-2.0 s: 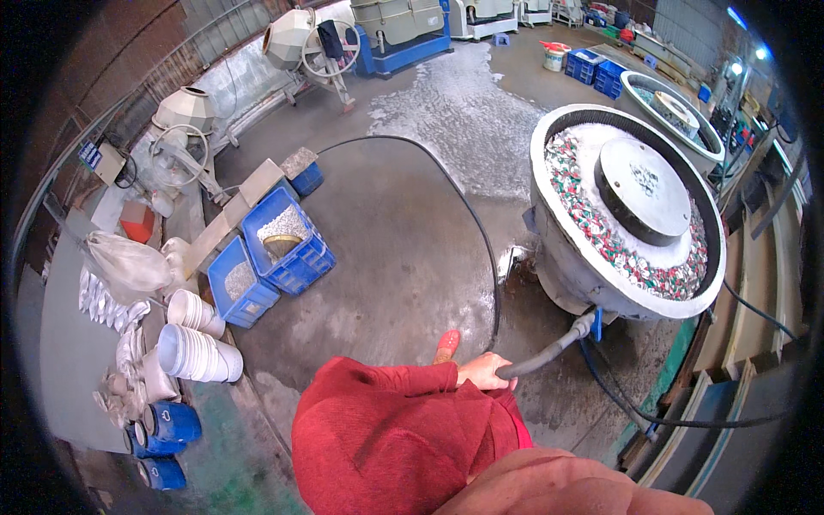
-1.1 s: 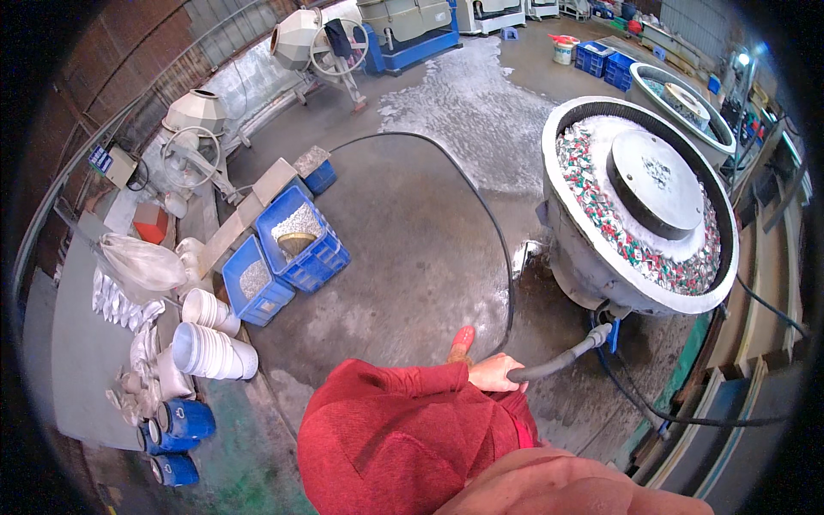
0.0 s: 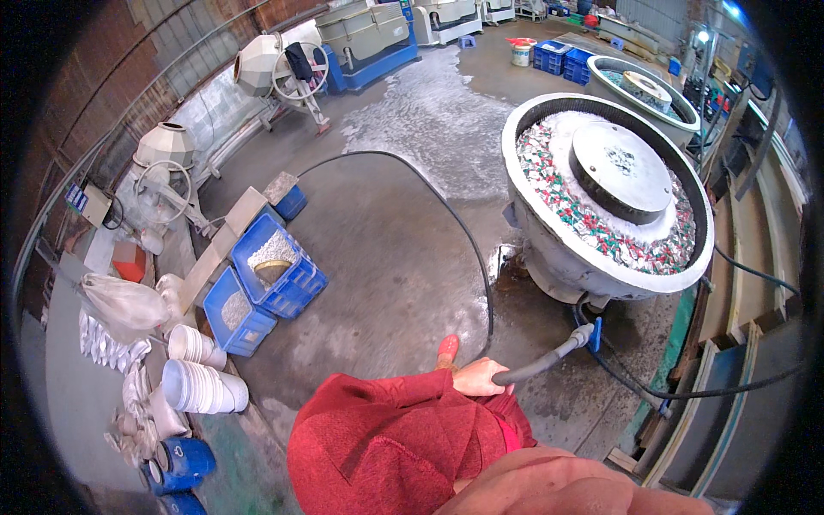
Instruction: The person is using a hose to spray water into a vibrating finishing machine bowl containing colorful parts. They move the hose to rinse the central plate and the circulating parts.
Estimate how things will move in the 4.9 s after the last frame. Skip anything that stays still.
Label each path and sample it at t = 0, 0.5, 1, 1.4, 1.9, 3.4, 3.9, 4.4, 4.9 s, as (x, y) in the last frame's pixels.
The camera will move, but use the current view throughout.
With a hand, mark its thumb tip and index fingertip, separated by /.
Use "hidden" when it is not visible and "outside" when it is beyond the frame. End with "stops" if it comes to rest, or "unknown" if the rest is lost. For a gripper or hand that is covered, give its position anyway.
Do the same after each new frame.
grey hose with blue-handled valve nozzle: (542, 362) (546, 364) (543, 365) (538, 368) (534, 369) (533, 352) (434, 304) (405, 296) (404, 278)
left hand: (504, 389)/(507, 389) (503, 389)/(508, 389) (505, 390)/(510, 390) (495, 391)/(500, 388) (496, 392)/(503, 389) (501, 368)/(511, 361) (406, 318)/(418, 307) (379, 309)/(392, 299) (378, 295)/(386, 292)
right hand: (536, 445)/(532, 450) (543, 438)/(538, 443) (537, 443)/(532, 448) (533, 444)/(529, 451) (536, 443)/(534, 440) (549, 445)/(547, 445) (510, 367)/(509, 364) (476, 393)/(490, 387) (468, 403)/(481, 397)

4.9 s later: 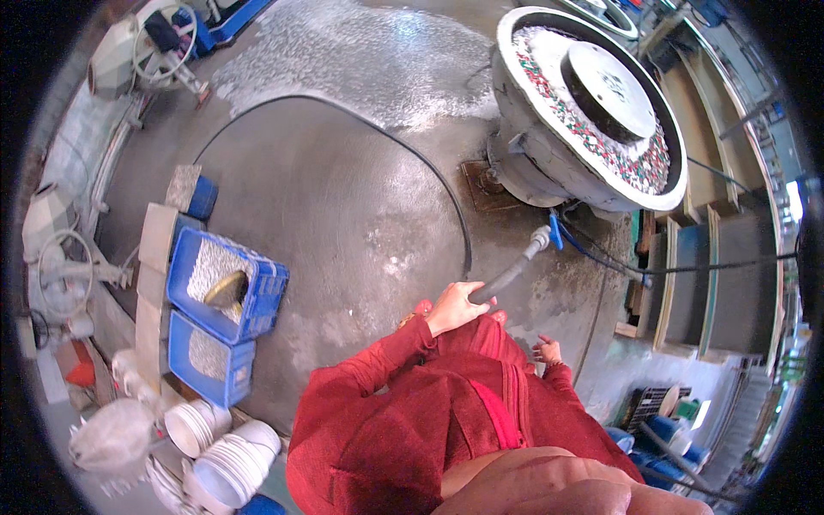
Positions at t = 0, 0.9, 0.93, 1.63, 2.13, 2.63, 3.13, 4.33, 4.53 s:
grey hose with blue-handled valve nozzle: (510, 274) (487, 256) (484, 257) (485, 278) (467, 253) (477, 248) (465, 241) (482, 253) (471, 251)
left hand: (488, 306)/(489, 296) (469, 302)/(469, 299) (468, 302)/(468, 300) (476, 312)/(475, 307) (456, 302)/(454, 298) (464, 292)/(463, 288) (450, 290)/(447, 285) (463, 298)/(461, 294) (457, 298)/(457, 295)
right hand: (536, 345)/(541, 333) (530, 346)/(544, 334) (530, 347)/(544, 336) (514, 369)/(512, 364) (517, 342)/(515, 335) (512, 361)/(510, 356) (513, 340)/(511, 343) (508, 359)/(507, 353) (508, 359)/(505, 354)

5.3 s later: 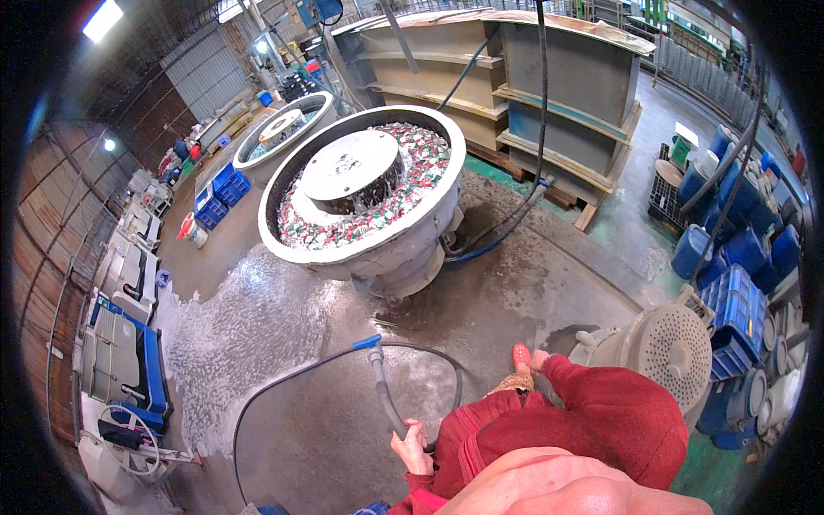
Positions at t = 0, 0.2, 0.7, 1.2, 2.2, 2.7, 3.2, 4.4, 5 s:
grey hose with blue-handled valve nozzle: (384, 395) (385, 393) (382, 395) (386, 389) (436, 289) (456, 254) (417, 252) (335, 301) (400, 267)
left hand: (416, 426)/(412, 426) (418, 424)/(412, 424) (413, 422)/(409, 422) (418, 413)/(415, 413) (465, 316)/(461, 311) (490, 293)/(487, 288) (455, 289)/(452, 284) (348, 337)/(347, 333) (397, 311)/(398, 307)
right hand: (524, 367)/(530, 369) (528, 365)/(533, 369) (529, 371)/(529, 371) (542, 350)/(546, 344) (392, 238)/(391, 229) (411, 191)/(420, 204) (365, 199)/(379, 208) (303, 252)/(306, 256) (386, 209)/(386, 212)

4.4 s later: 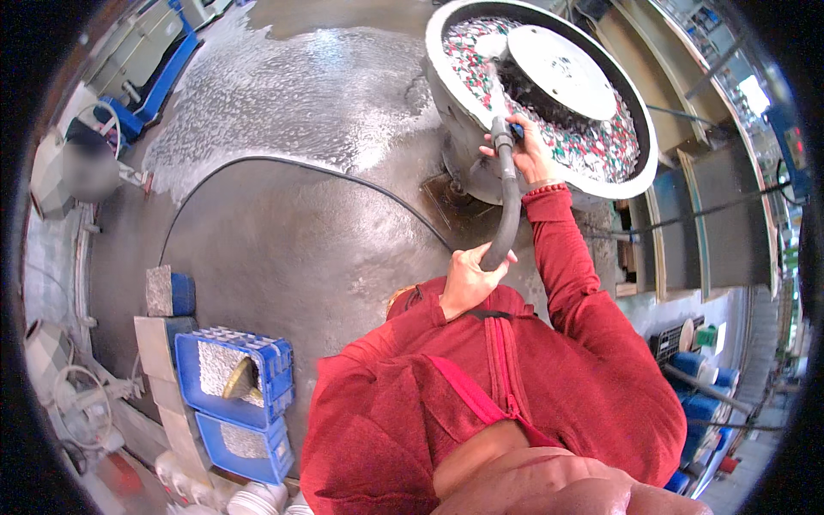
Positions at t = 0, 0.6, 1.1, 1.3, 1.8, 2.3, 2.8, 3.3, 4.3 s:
grey hose with blue-handled valve nozzle: (511, 206) (580, 240) (562, 215) (577, 221) (600, 228) (532, 182) (516, 188) (534, 206) (521, 155)
left hand: (505, 263)/(508, 259) (555, 279)/(558, 275) (565, 260)/(562, 259) (576, 257)/(571, 262) (592, 266)/(582, 259) (535, 243)/(531, 233) (515, 243)/(515, 237) (527, 248)/(527, 244) (523, 212)/(522, 208)
right hand: (510, 118)/(502, 121) (606, 177)/(596, 173) (567, 134)/(559, 135) (587, 153)/(578, 153) (605, 166)/(594, 163) (520, 100)/(511, 102) (511, 101)/(505, 104) (546, 143)/(538, 143) (511, 89)/(506, 93)

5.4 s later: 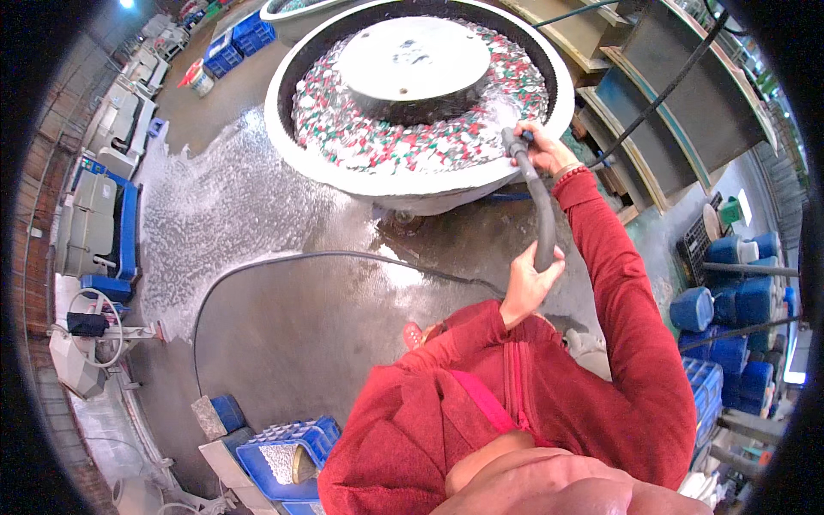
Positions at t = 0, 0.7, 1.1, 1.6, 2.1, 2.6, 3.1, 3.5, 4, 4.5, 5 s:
grey hose with blue-handled valve nozzle: (543, 209) (623, 158) (617, 115) (595, 95) (604, 76) (605, 72) (606, 76) (599, 98) (594, 159) (586, 188) (490, 213)
left hand: (560, 266)/(558, 259) (657, 212)/(658, 211) (662, 151)/(661, 150) (636, 110)/(634, 108) (640, 96)/(639, 95) (637, 93)/(637, 92) (639, 104)/(639, 103) (636, 114)/(636, 114) (635, 170)/(624, 164) (623, 219)/(613, 210) (535, 246)/(523, 233)
right hand: (515, 129)/(514, 133) (574, 94)/(572, 98) (553, 78)/(553, 83) (537, 65)/(537, 70) (552, 46)/(553, 51) (559, 41)/(558, 45) (565, 44)/(562, 46) (547, 73)/(544, 78) (529, 119)/(525, 125) (524, 126)/(517, 128) (426, 140)/(424, 149)

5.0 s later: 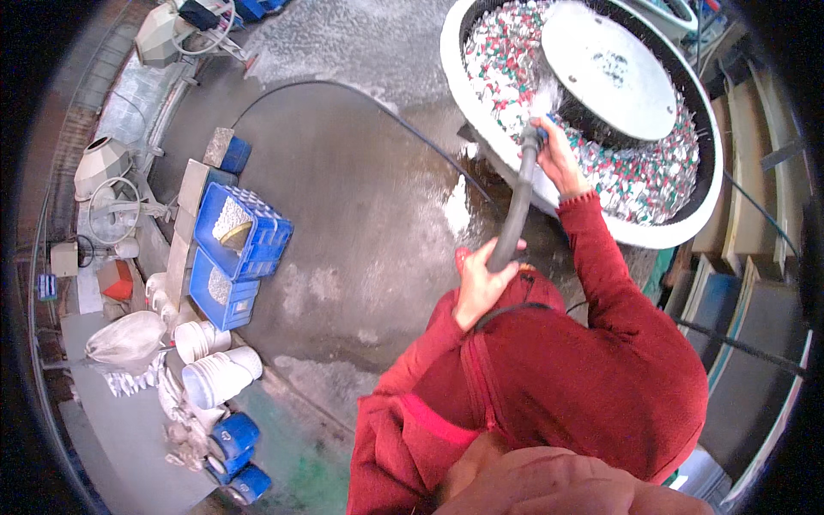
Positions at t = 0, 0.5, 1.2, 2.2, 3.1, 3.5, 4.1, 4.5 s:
grey hose with blue-handled valve nozzle: (519, 209) (479, 163) (433, 157) (458, 143) (409, 129) (389, 115) (440, 144) (503, 195)
left hand: (515, 267)/(520, 247) (462, 224)/(466, 220) (380, 190)/(384, 188) (430, 193)/(430, 189) (365, 179)/(368, 178) (356, 165)/(356, 164) (396, 188)/(397, 187) (450, 224)/(456, 224)
right hand: (541, 115)/(534, 120) (511, 81)/(507, 86) (512, 98)/(511, 102) (491, 68)/(490, 73) (447, 60)/(450, 69) (418, 51)/(421, 56) (503, 89)/(501, 94) (575, 167)/(567, 167)

